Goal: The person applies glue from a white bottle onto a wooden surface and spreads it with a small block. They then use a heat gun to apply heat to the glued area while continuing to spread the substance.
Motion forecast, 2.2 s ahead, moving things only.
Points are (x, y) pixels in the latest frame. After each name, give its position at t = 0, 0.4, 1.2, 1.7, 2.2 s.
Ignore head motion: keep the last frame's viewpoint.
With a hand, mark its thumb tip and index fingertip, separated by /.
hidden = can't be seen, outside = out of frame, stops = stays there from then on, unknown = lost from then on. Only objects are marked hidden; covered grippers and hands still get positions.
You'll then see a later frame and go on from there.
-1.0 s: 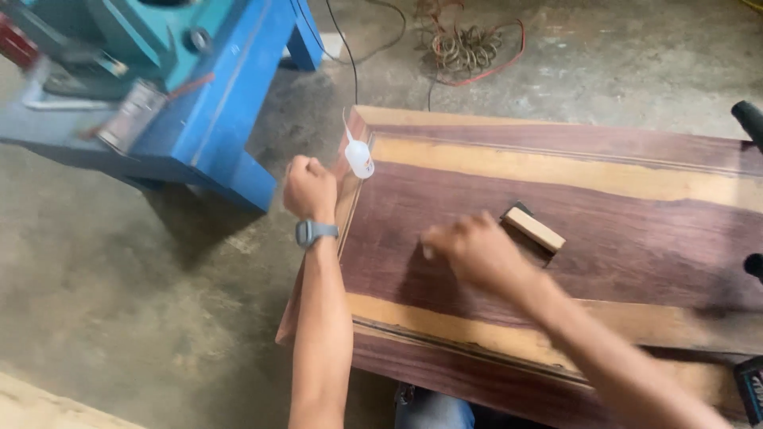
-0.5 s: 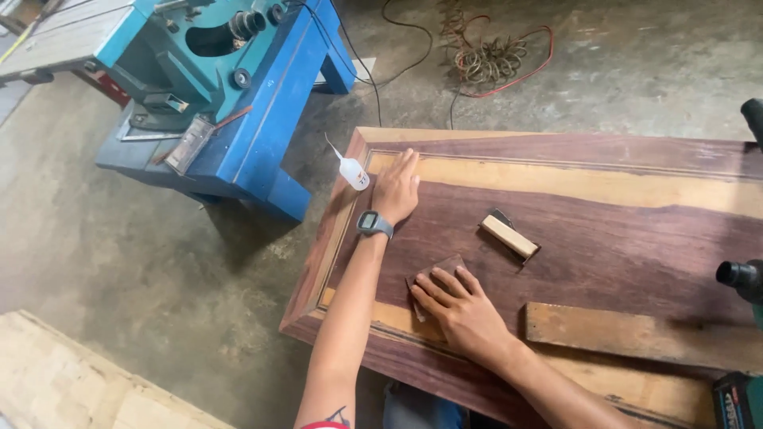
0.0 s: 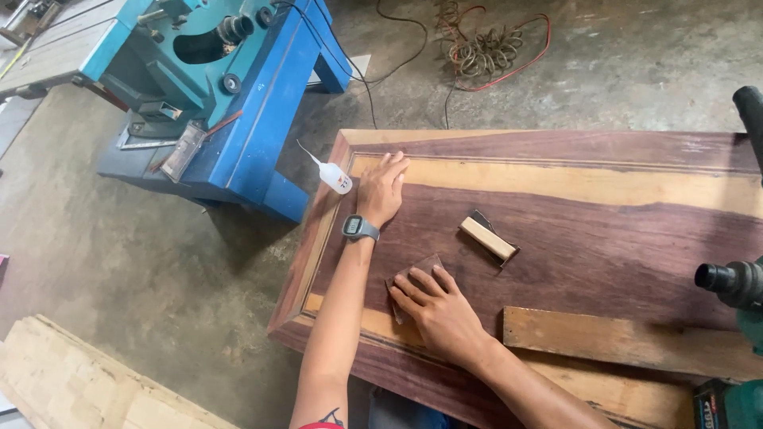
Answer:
reddish-brown sandpaper piece: (415, 285) (414, 290) (402, 220) (408, 181) (410, 182)
left hand: (399, 176)/(409, 161) (399, 193)/(407, 186) (401, 227)/(412, 200) (410, 186)/(417, 158) (433, 172)/(425, 153)
right hand: (409, 318)/(393, 290) (422, 309)/(394, 279) (420, 276)/(425, 253) stops

